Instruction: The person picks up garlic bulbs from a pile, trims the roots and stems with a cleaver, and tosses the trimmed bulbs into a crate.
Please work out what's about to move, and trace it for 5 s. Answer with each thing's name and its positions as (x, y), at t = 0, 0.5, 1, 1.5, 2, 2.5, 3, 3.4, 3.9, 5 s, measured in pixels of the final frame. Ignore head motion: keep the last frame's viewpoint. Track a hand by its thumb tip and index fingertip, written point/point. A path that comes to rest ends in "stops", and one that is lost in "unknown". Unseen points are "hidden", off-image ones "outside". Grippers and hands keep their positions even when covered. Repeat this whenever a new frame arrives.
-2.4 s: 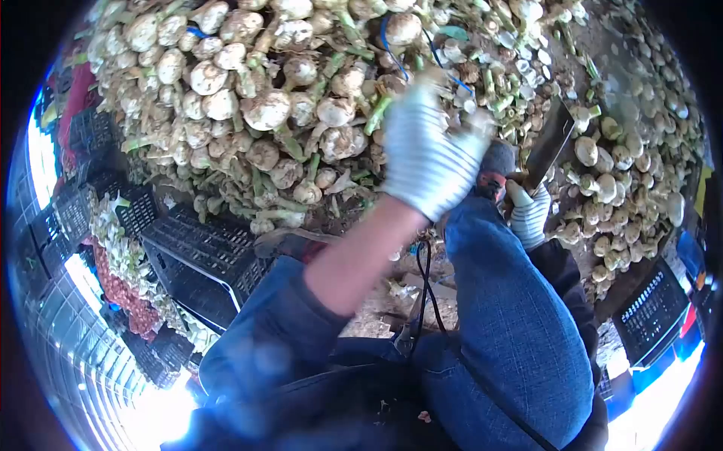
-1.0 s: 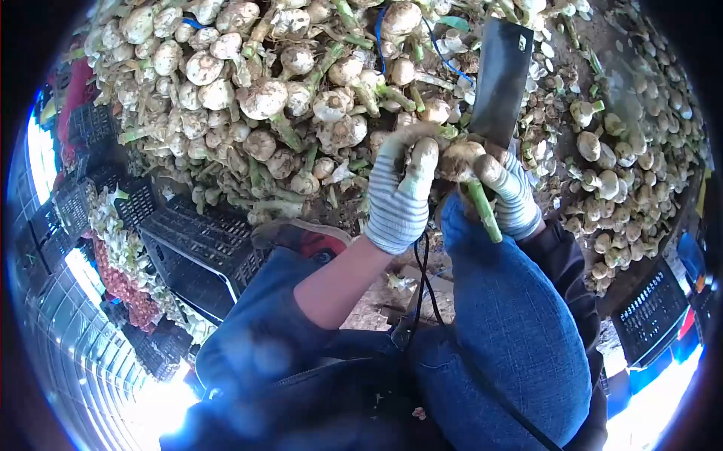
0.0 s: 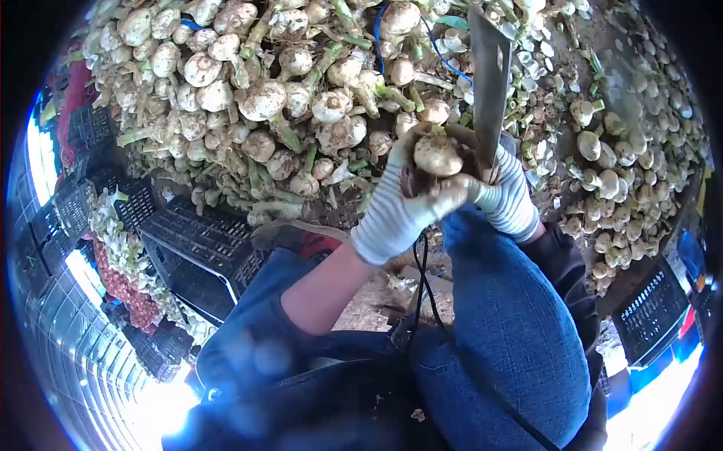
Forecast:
steel cleaver: (489, 90) (398, 215) (393, 235) (399, 247) (440, 223) (485, 167) (505, 133) (542, 95) (587, 126) (405, 221)
garlic bulb with green stem: (437, 156) (409, 162) (418, 166) (425, 175) (429, 187) (413, 160) (410, 166) (442, 177) hidden hidden
garlic bulb with green stem: (406, 123) (406, 123) (406, 123) (406, 123) (406, 123) (406, 123) (406, 123) (406, 123) (407, 127) (424, 157)
left hand: (463, 195)/(428, 122) (365, 150)/(419, 144) (369, 134)/(426, 135) (382, 137)/(427, 146) (435, 196)/(427, 165) (460, 188)/(410, 123) (446, 194)/(416, 140) (474, 205)/(454, 150) (428, 137)/(386, 123) (426, 169)/(438, 134)
right hand: (453, 186)/(448, 129) (474, 207)/(469, 186) (466, 203)/(475, 198) (472, 208)/(478, 194) (499, 175)/(499, 168) (487, 190)/(487, 180) (475, 187)/(469, 174) (506, 155)/(487, 151) (552, 145)/(550, 145) (483, 203)/(486, 194)

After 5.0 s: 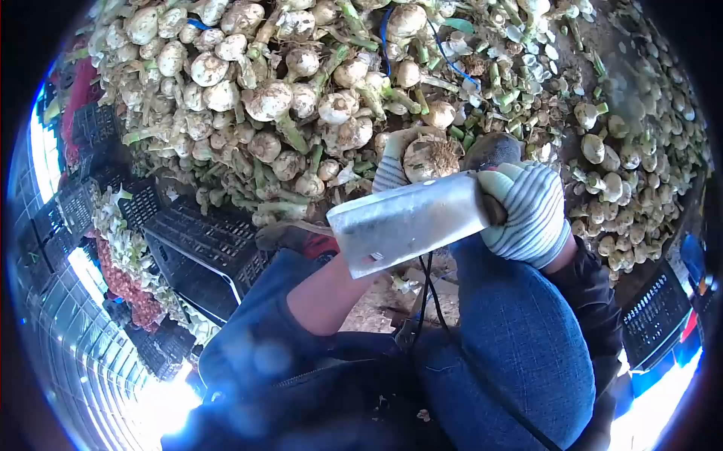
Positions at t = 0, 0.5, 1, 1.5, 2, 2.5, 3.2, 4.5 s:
steel cleaver: (411, 222) (416, 239) (478, 165) (512, 165) (489, 149) (537, 146) (534, 137) (442, 227)
garlic bulb with green stem: (430, 159) (436, 174) (437, 195) (408, 152) (415, 160) (434, 136) hidden hidden
garlic bulb with short stem: (439, 114) (439, 114) (439, 114) (439, 114) (439, 114) (441, 121) (444, 132) (439, 180)
left hand: (432, 171)/(444, 137) (412, 155)/(439, 144) (472, 221)/(445, 168) (445, 175)/(405, 119) (448, 193)/(423, 130) (476, 167)/(435, 115) (464, 151)/(437, 113) (451, 196)/(435, 147)
right hand: (488, 205)/(491, 196) (486, 211)/(492, 198) (509, 184)/(510, 174) (507, 196)/(500, 186) (484, 184)/(478, 171) (508, 193)/(507, 185) (504, 177)/(501, 174) (499, 194)/(503, 186)

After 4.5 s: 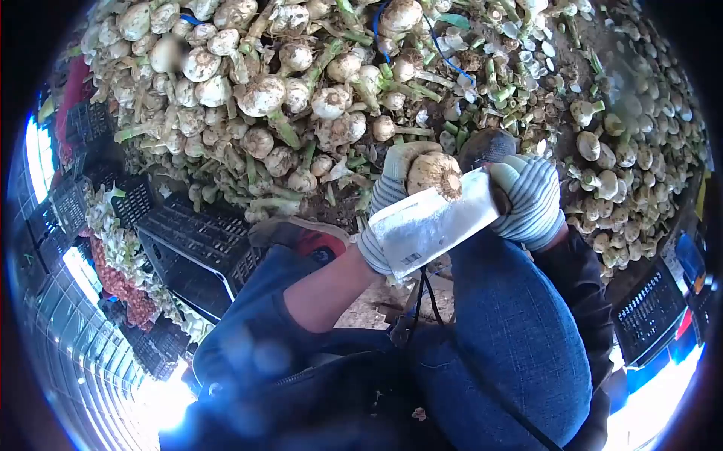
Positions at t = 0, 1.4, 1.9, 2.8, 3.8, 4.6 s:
steel cleaver: (436, 223) (514, 166) (549, 141) (528, 85) (417, 237) (448, 227)
garlic bulb with short stem: (434, 176) (396, 151) hidden hidden hidden hidden
white garlic bulb: (330, 101) (330, 101) (365, 109) (463, 139) (440, 173) (443, 190)
left hand: (446, 193)/(430, 143) (417, 187)/(404, 122) (399, 112)/(374, 59) (497, 156)/(449, 94) (442, 176)/(453, 155) (457, 206)/(458, 175)
right hand: (494, 191)/(499, 183) (501, 190)/(499, 187) (509, 178)/(508, 174) (488, 154)/(469, 130) (489, 207)/(496, 202) (508, 189)/(507, 180)

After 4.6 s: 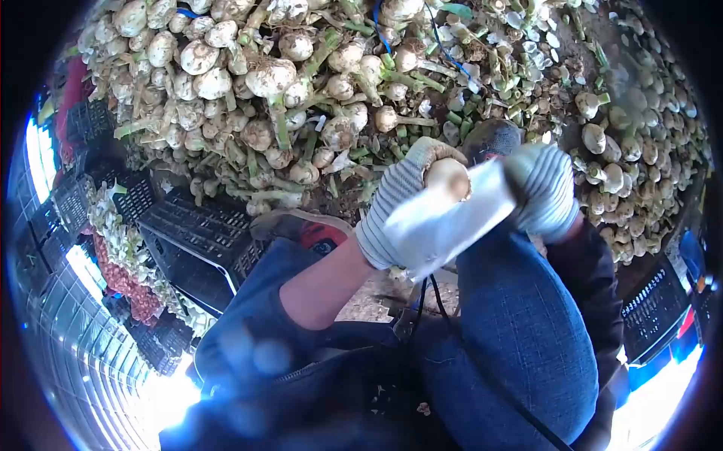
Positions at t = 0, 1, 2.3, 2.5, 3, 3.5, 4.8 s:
steel cleaver: (452, 219) (501, 151) outside (576, 64) (436, 176) (411, 215) (501, 148)
white garlic bulb: (447, 180) (439, 139) hidden hidden hidden hidden hidden
muddy garlic bulb: hidden hidden (561, 10) (488, 114) (444, 116) (448, 132) (381, 89)
left hand: (462, 197)/(462, 165) (466, 187)/(432, 93) (429, 130)/(411, 99) (497, 145)/(474, 80) (416, 133)/(453, 105) (482, 164)/(435, 91) (412, 115)/(398, 69)
right hand: (514, 180)/(513, 171) (494, 175)/(491, 166) (551, 11)/(560, 2) (519, 150)/(516, 70) (516, 181)/(519, 173) (498, 186)/(510, 189) (510, 178)/(508, 168)

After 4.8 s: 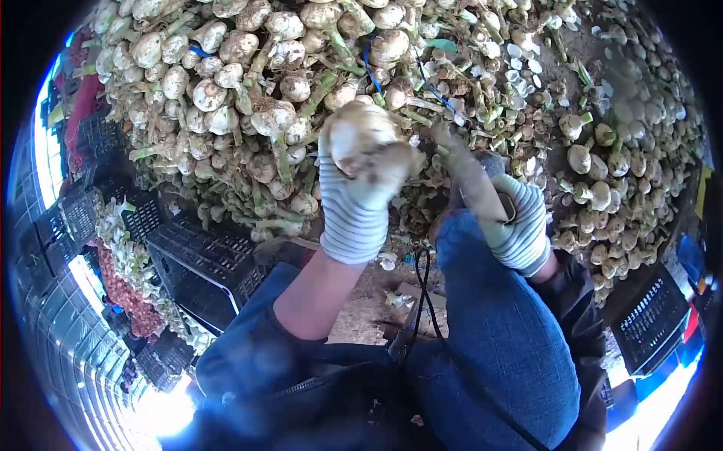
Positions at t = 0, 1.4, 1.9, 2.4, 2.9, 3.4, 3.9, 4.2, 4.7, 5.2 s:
steel cleaver: (472, 180) (614, 168) (600, 121) (414, 206) (390, 239) (525, 159) (493, 107) (476, 196) (469, 203) (612, 151)
garlic bulb with long stem: hidden hidden (432, 136) (400, 150) (410, 170) (420, 194) (391, 168) (379, 193) (325, 191) (561, 132)
left hand: (384, 160)/(377, 117) outside (458, 167)/(433, 78) (405, 171)/(400, 122) (430, 177)/(409, 136) (438, 217)/(424, 151) (418, 203)/(385, 126) (385, 221)/(380, 143) (361, 253)/(331, 131) (415, 141)/(393, 105)
right hand: (481, 206)/(480, 198) (576, 166)/(572, 171) (548, 166)/(537, 147) (486, 199)/(481, 188) (461, 203)/(468, 196) (534, 181)/(531, 172) (480, 180)/(468, 168) (478, 214)/(473, 206) (474, 210)/(474, 203) (576, 153)/(574, 159)

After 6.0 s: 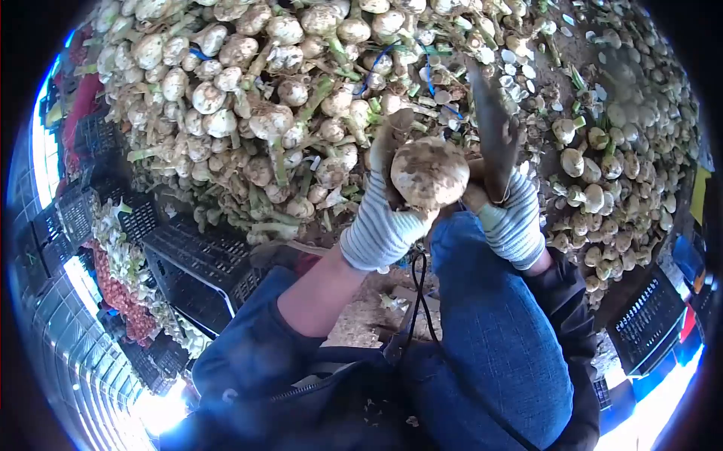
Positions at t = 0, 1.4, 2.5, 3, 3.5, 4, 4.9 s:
steel cleaver: (494, 130) (520, 169) (642, 213) (564, 148) (555, 151) (543, 156) (535, 151)
large garlic bulb: (429, 173) (412, 184) (633, 162) hidden hidden hidden hidden
blue plastic string: (372, 71) (372, 71) (372, 71) (372, 71) (402, 53) (400, 59) hidden
left hand: (450, 208)/(392, 118) (448, 224)/(407, 136) (399, 134)/(382, 103) (377, 92)/(375, 85) (377, 104)/(387, 84) (379, 104)/(383, 96) (152, 291)/(143, 283)
right hand: (468, 189)/(465, 171) (498, 199)/(497, 194) (632, 183)/(619, 177) (519, 170)/(520, 163) (510, 176)/(510, 172) (502, 184)/(501, 176) (493, 179)/(493, 173)

